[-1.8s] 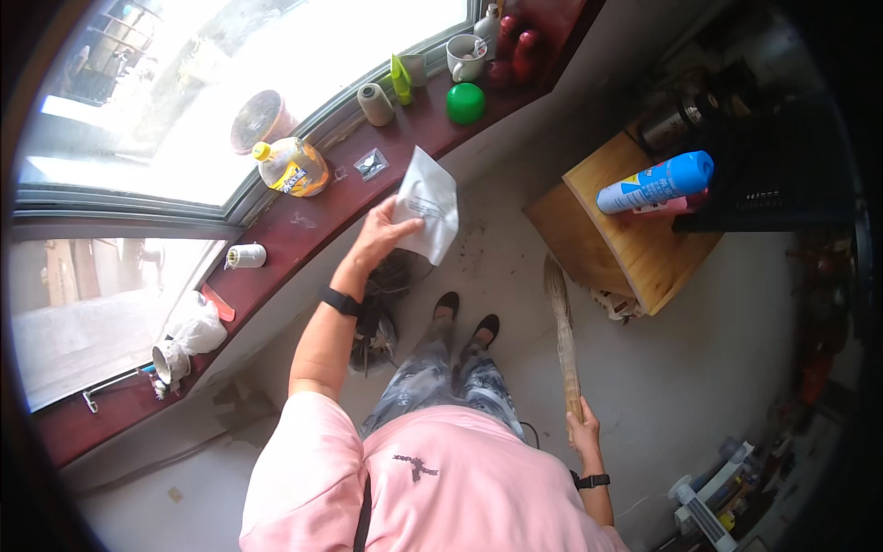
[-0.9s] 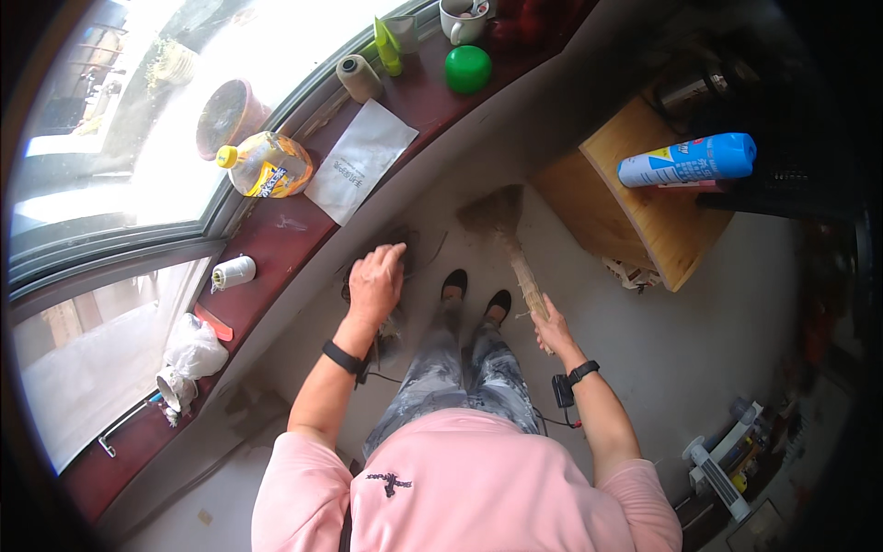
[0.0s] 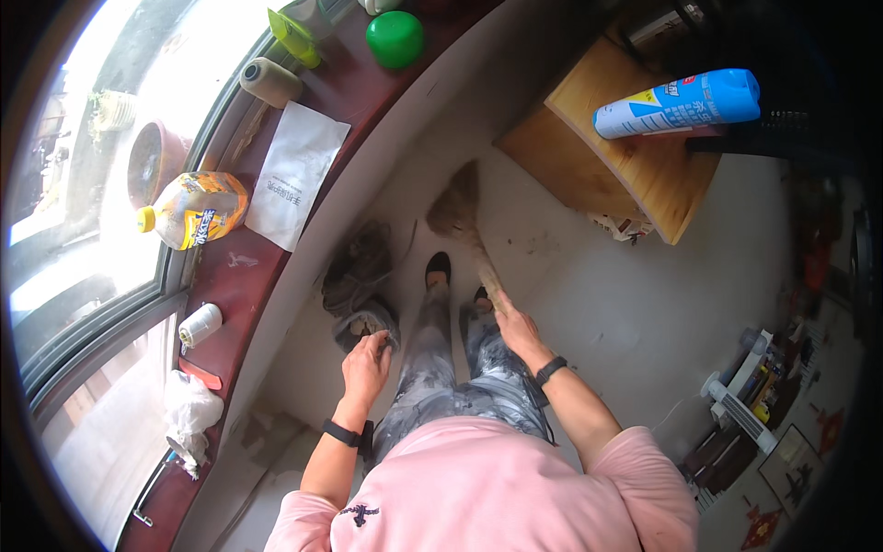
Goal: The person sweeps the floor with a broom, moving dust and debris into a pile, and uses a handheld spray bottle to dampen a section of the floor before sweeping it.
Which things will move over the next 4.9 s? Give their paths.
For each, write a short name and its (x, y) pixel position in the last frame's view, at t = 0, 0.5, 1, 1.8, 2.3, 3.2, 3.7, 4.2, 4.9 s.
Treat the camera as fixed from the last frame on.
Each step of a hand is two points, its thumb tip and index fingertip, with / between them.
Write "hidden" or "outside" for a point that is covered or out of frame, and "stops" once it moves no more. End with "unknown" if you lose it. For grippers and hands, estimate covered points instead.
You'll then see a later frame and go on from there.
straw broom: (470, 236) (535, 286) (555, 295) (486, 148) (495, 124) (524, 80) (455, 179) (467, 182) (538, 253)
left hand: (389, 350)/(385, 336) (397, 371)/(396, 358) (421, 349)/(412, 347) (365, 311)/(365, 303) (349, 318)/(349, 311) (343, 320)/(343, 311) (357, 307)/(356, 300) (359, 313)/(358, 305) (362, 316)/(363, 308)
right hand: (499, 312)/(502, 288) (554, 349)/(558, 330) (569, 362)/(573, 345) (485, 212)/(490, 202) (492, 122)/(491, 129) (506, 100)/(503, 99) (449, 264)/(467, 229) (486, 260)/(499, 239) (532, 322)/(546, 308)

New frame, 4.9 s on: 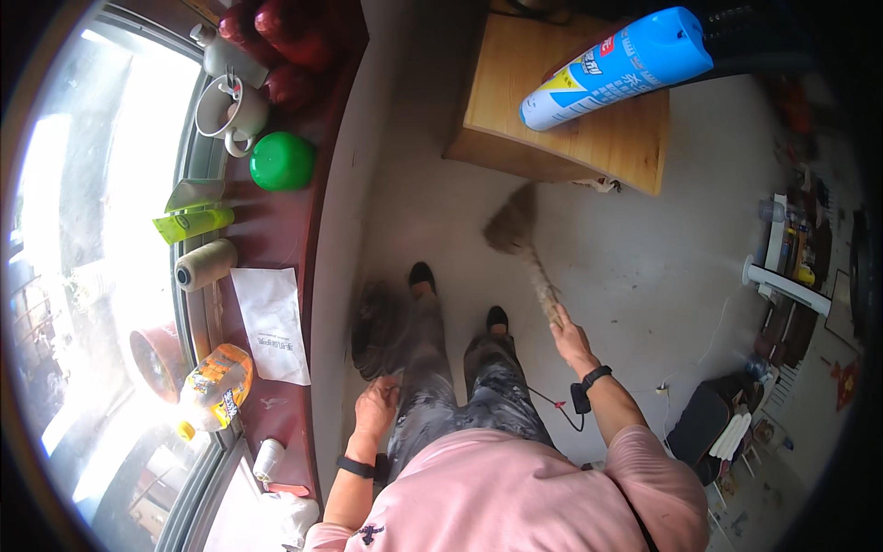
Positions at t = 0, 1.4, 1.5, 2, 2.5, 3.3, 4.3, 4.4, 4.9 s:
straw broom: (530, 255) (521, 289) (567, 297) (541, 286) (638, 274) (600, 295) (559, 360) (595, 331) (634, 333)
left hand: (396, 392)/(393, 384) (428, 423)/(427, 416) (440, 423)/(439, 415) (451, 417)/(451, 409) (475, 431)/(474, 424) (513, 430)/(511, 422) (489, 327)/(491, 316) (490, 324)/(493, 313) (507, 309)/(506, 299)
right hand: (550, 323)/(558, 302) (559, 334)/(556, 316) (596, 345)/(595, 327) (570, 334)/(566, 316) (639, 313)/(642, 301) (636, 328)/(629, 318) (563, 365)/(565, 367) (579, 314)/(581, 313) (610, 350)/(609, 351)

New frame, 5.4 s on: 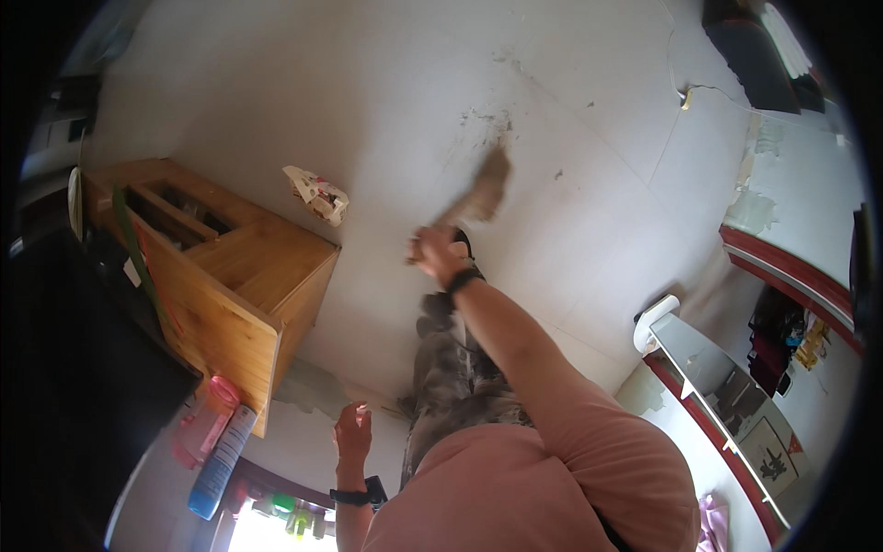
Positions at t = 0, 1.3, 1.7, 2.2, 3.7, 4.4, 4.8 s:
straw broom: (472, 203) (454, 175) (329, 253) (298, 164) (414, 126) (627, 257) (509, 147)
printed paper bag: (319, 195) (329, 221) (358, 309) hidden (337, 319) stops
left hand: (367, 414)/(364, 405) (321, 246)/(320, 255) (344, 332)/(346, 334) (325, 350)/(321, 353) (340, 342)/(342, 337) (352, 317)/(353, 312) (377, 299)/(374, 294)
right hand: (414, 233)/(416, 236) (515, 293)/(522, 248) (395, 266)/(388, 250) (353, 173)/(353, 150) (384, 172)/(411, 161) (604, 263)/(604, 268) (490, 192)/(497, 188)

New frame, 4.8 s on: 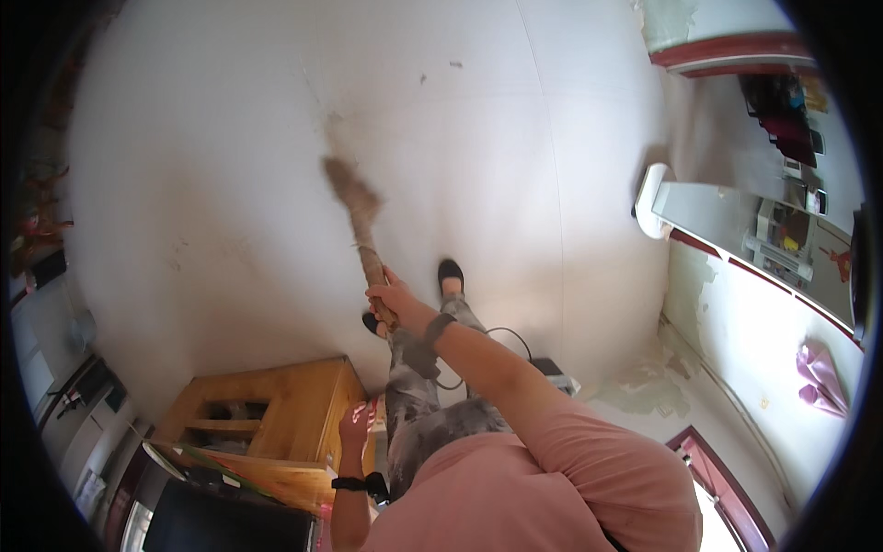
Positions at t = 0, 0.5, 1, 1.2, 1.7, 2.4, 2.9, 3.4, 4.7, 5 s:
straw broom: (363, 232) (499, 102) (286, 156) (237, 171) (345, 164) (321, 62) (287, 83) outside outside outside
left hand: (365, 410)/(364, 404) (352, 398)/(353, 394) (322, 386)/(326, 385) (318, 377)/(323, 375) (351, 386)/(355, 381) (320, 370)/(325, 367) (319, 321)/(323, 319) (296, 280)/(299, 280) (248, 236)/(255, 236) (233, 253)/(240, 253)
right hand: (371, 292)/(385, 266) (498, 147)/(510, 133) (297, 223)/(310, 190) (282, 220)/(288, 192) (340, 215)/(346, 212) (368, 120)/(366, 83) (302, 108)/(314, 97) (412, 37)/(412, 14) outside outside

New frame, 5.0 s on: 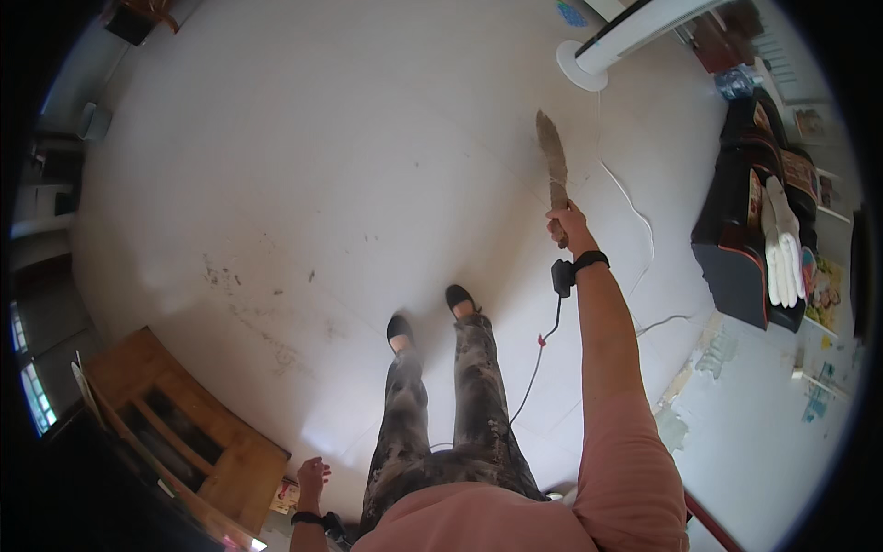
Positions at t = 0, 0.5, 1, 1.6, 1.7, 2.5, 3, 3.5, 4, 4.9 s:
straw broom: (556, 177) (489, 173) (524, 114) (543, 56) (539, 59) (391, 198) (278, 320) (186, 334) (211, 286) (143, 241)
left hand: (321, 463)/(322, 458) (361, 468)/(361, 464) (368, 456)/(368, 451) (402, 414)/(400, 412) (411, 404)/(409, 402) (362, 442)/(364, 436) (392, 488)/(394, 482) (403, 468)/(407, 462) (372, 364)/(381, 357) (244, 243)/(259, 242)
right hand: (549, 217)/(556, 202) (487, 233)/(496, 207) (528, 160)/(539, 139) (545, 79)/(546, 75) (541, 86)/(542, 80) (387, 263)/(400, 239) (268, 348)/(271, 351) (196, 343)/(201, 346) (220, 244)/(223, 239) (123, 202)/(128, 207)

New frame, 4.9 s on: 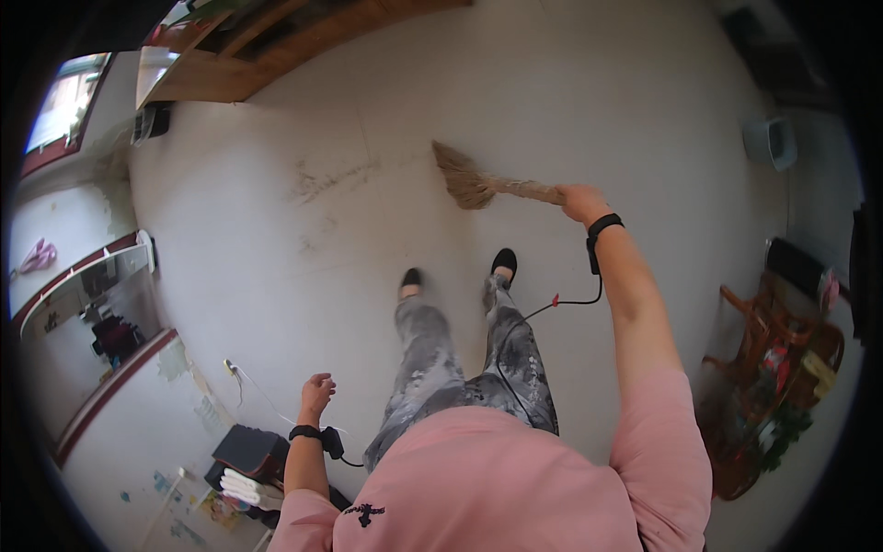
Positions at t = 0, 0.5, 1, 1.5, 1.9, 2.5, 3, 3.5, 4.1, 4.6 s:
straw broom: (494, 185) (522, 126) (591, 38) outside outside outside outside outside outside outside
left hand: (328, 380)/(330, 376) (402, 339)/(405, 337) (478, 206)/(473, 206) (571, 88)/(564, 94) outside unknown
right hand: (569, 200)/(560, 194) (590, 124)/(582, 123) (646, 42)/(635, 42) outside outside outside outside unknown

